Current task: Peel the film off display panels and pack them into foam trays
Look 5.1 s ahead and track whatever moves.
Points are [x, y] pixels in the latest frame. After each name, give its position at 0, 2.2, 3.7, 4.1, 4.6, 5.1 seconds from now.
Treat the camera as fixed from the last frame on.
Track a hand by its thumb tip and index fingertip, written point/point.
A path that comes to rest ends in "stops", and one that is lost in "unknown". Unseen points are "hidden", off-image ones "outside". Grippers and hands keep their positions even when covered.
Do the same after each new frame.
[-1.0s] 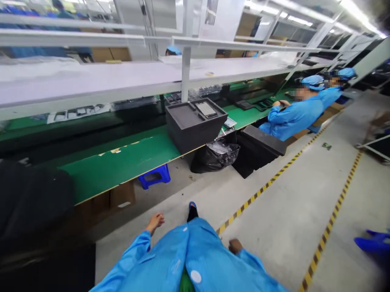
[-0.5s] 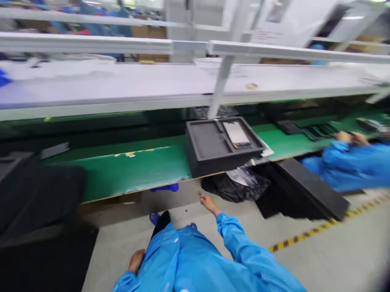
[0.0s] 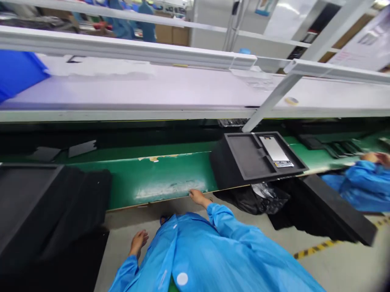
display panel with black front and silver back: [82, 148] [114, 145] [97, 170] [107, 165] [143, 173] [161, 199]
display panel with black front and silver back: [44, 153] [44, 153] [77, 139] [99, 138] [146, 163] [157, 187]
left hand: [144, 231]/[147, 233] [128, 180]/[130, 181] [119, 176]/[127, 174] [120, 169]/[124, 169] [142, 172]/[148, 168] [159, 190]/[159, 184]
right hand: [188, 192]/[185, 189] [128, 144]/[129, 146] [95, 139]/[94, 137] [135, 142]/[128, 142] [159, 174]/[153, 168] [167, 194]/[169, 180]

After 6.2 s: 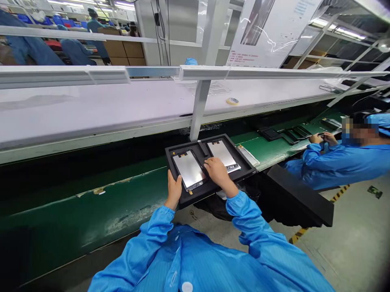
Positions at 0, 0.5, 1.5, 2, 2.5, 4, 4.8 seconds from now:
right hand: [207, 163]/[206, 160] [241, 161]/[244, 160] [258, 168]/[253, 163] [254, 166]/[249, 164] [253, 165]/[254, 162] [252, 166]/[245, 162] [246, 170]/[244, 163]

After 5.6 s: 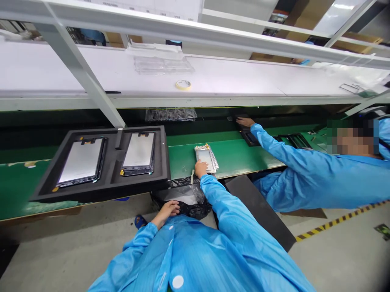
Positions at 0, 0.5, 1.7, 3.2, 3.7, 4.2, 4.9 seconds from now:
clear touch glass panel: [205, 158] [205, 160] [183, 223] [108, 251] [138, 243] [162, 236] [213, 167]
left hand: [179, 205]/[179, 204] [188, 184]/[190, 183] [180, 230]/[188, 208] [113, 249]/[118, 246] unknown
right hand: [198, 167]/[201, 160] [203, 178]/[203, 171] [185, 227]/[186, 230] [195, 198]/[195, 199] unknown

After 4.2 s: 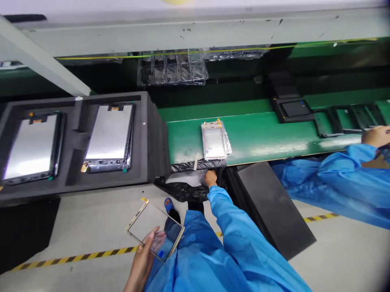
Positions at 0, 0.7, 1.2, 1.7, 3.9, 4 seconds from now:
clear touch glass panel: [155, 231] [225, 168] [242, 80] outside hidden hidden
display panel with glossy black front: outside outside outside outside [10, 114] outside
left hand: [154, 232]/[159, 229] [202, 216]/[209, 196] [173, 213]/[176, 202] [153, 212]/[158, 205] outside outside
right hand: [205, 173]/[207, 173] [247, 179]/[249, 156] unknown

